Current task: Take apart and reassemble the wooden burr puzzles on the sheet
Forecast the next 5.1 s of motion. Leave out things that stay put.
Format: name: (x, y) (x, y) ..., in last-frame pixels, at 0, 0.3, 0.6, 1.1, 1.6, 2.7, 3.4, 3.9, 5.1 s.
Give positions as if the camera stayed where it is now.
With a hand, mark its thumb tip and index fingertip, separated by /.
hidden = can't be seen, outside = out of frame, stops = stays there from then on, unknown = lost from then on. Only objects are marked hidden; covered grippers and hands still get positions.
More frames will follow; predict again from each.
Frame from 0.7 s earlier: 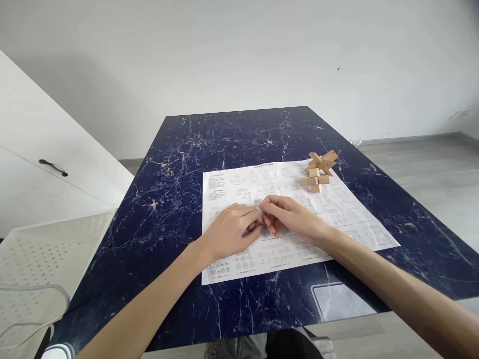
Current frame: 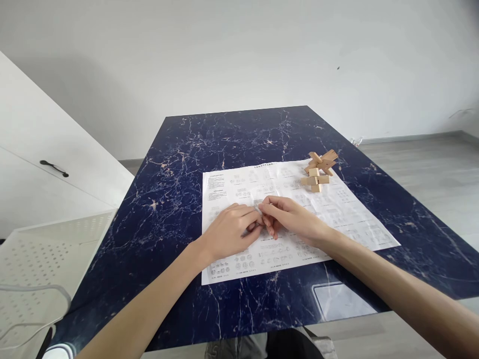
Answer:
flat wooden slat with side-opening slot: (326, 161) (326, 161) (326, 161) (326, 161) (326, 161) (326, 161) (326, 161) (326, 161) (316, 154)
right hand: (254, 205)/(269, 220) (254, 204)/(268, 219) (255, 204)/(269, 220) (255, 205)/(269, 220) (255, 204)/(269, 220) (260, 200)/(270, 215) (260, 198)/(271, 212) (275, 180)/(282, 195) (314, 168)/(304, 160)

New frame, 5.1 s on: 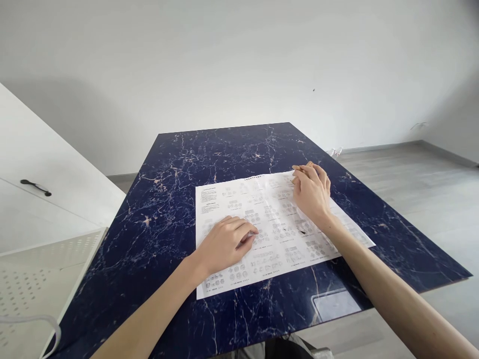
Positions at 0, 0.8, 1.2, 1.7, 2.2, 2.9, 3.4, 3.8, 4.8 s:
flat wooden slat with side-opening slot: (299, 168) (301, 168) (289, 164) (258, 181) (240, 204) (242, 216) (241, 214) stops
flat wooden slat with closed slot: hidden hidden (292, 165) (261, 179) (249, 196) (251, 211) (250, 210) (250, 208) (251, 206)
flat notched wooden slat: hidden hidden hidden (262, 190) (247, 208) (249, 223) stops
left hand: (252, 237)/(257, 237) (253, 237)/(258, 237) (253, 237)/(257, 237) (253, 234)/(255, 234) (258, 225)/(232, 191) (262, 239)/(244, 199) (264, 241)/(245, 202) (263, 239)/(245, 202) (261, 238)/(245, 201)
right hand: (299, 180)/(290, 173) (303, 183)/(292, 174) (298, 176)/(283, 167) (274, 192)/(265, 183) (260, 212)/(250, 202) (256, 213)/(251, 209) (256, 210)/(253, 208) (257, 210)/(254, 202) (253, 218)/(248, 215)

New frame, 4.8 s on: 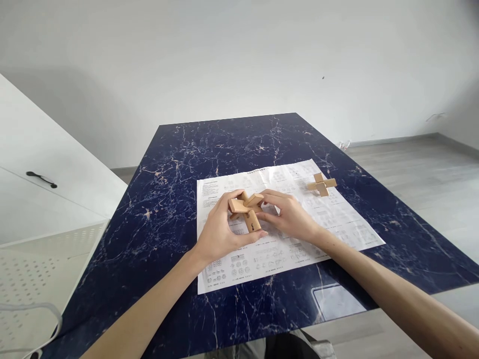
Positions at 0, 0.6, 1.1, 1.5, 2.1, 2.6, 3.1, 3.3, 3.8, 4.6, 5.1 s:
flat wooden slat with side-opening slot: (242, 206) (244, 204) (251, 198) (262, 179) (258, 199) (258, 202) (256, 209) stops
flat wooden slat with closed slot: (253, 200) (252, 199) (237, 209) (241, 202) (239, 198) (239, 200) (242, 202) (241, 202) (242, 203) (249, 207) (245, 204)
flat notched wooden slat: (251, 217) (250, 217) (249, 215) (245, 211) (243, 207) (243, 208) (246, 210) (246, 210) (246, 212) (250, 215) (244, 209)
left hand: (264, 233)/(247, 194) (265, 233)/(246, 193) (264, 229)/(245, 196) (261, 224)/(238, 189) (257, 221)/(236, 188) (258, 222)/(237, 188) (262, 226)/(240, 190) (262, 227)/(240, 190) (263, 228)/(240, 190) (260, 231)/(248, 190) (255, 214)/(243, 192)
right hand: (255, 212)/(250, 209) (255, 209)/(251, 205) (257, 206)/(253, 195) (266, 193)/(263, 182) (259, 202)/(260, 198) (257, 206)/(257, 199) (254, 211)/(255, 207) (255, 211)/(254, 206) (260, 201)/(260, 202) (252, 222)/(264, 231) (256, 214)/(268, 223)

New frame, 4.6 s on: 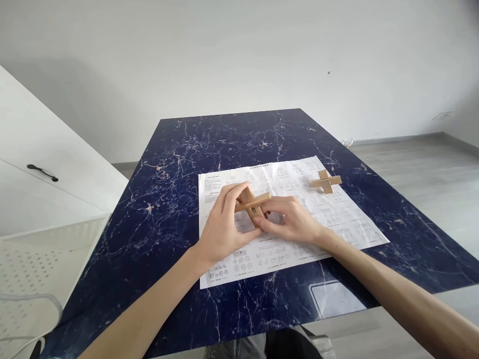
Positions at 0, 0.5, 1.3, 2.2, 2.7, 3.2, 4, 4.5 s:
flat wooden slat with closed slot: (252, 202) (248, 199) (241, 200) (238, 207) (236, 206) (234, 205) stops
flat notched wooden slat: (254, 210) (247, 204) (253, 200) stops
left hand: (263, 227)/(252, 184) (259, 210)/(247, 188) (255, 199)/(249, 193) (248, 193)/(246, 200) (245, 189)/(244, 198) stops
right hand: (255, 218)/(267, 227) (260, 209)/(272, 219) (264, 201)/(273, 215) (263, 201)/(275, 216) (263, 201)/(275, 215) (263, 200)/(276, 214) (265, 198)/(281, 214) (266, 198)/(280, 215)

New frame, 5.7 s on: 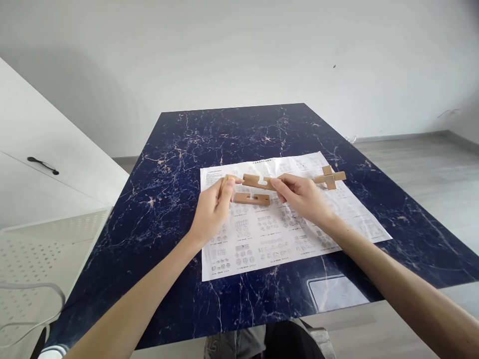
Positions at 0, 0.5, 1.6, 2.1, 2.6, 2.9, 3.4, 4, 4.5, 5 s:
flat wooden slat with side-opening slot: (252, 199) (252, 199) (258, 203) (259, 208) (245, 201) (238, 197) (227, 190) (216, 184) (201, 187) (197, 187)
flat wooden slat with closed slot: (231, 181) (254, 210) (257, 210) (257, 225) hidden hidden hidden (216, 192) hidden hidden
flat notched wooden slat: (260, 182) (261, 186) (254, 193) (259, 199) (238, 193) (235, 192) (197, 179) (216, 177) (205, 178) (201, 178)
left hand: (236, 180)/(241, 191) (256, 207)/(252, 215) (265, 221)/(259, 215) (266, 224)/(263, 213) (273, 234)/(280, 219) (266, 223)/(273, 214) (231, 191)/(232, 181) (228, 189)/(221, 170) (236, 193)/(234, 186) (234, 194)/(228, 179)
right hand: (272, 180)/(281, 198) (270, 183)/(270, 188) (266, 193)/(261, 194) (266, 195)/(261, 197) (268, 190)/(264, 197) (265, 194)/(262, 197) (265, 197)/(262, 200) stops

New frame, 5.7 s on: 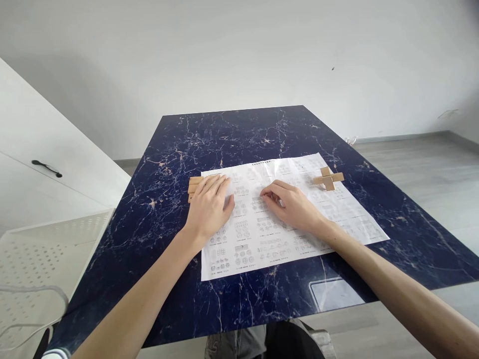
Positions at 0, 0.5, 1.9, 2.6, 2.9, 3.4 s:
chunky wooden burr puzzle: (328, 178) hidden (287, 174) (255, 199) (251, 196) (247, 193)
left hand: (232, 195)/(233, 180) (251, 210)/(256, 211) (251, 212)/(256, 213) (264, 215)/(256, 187) (261, 212)/(252, 182) (254, 207)/(245, 176)
right hand: (267, 197)/(262, 199) (296, 177)/(294, 169) (284, 178)/(284, 171) (260, 212)/(258, 188) (263, 207)/(259, 181) (260, 203)/(259, 200)

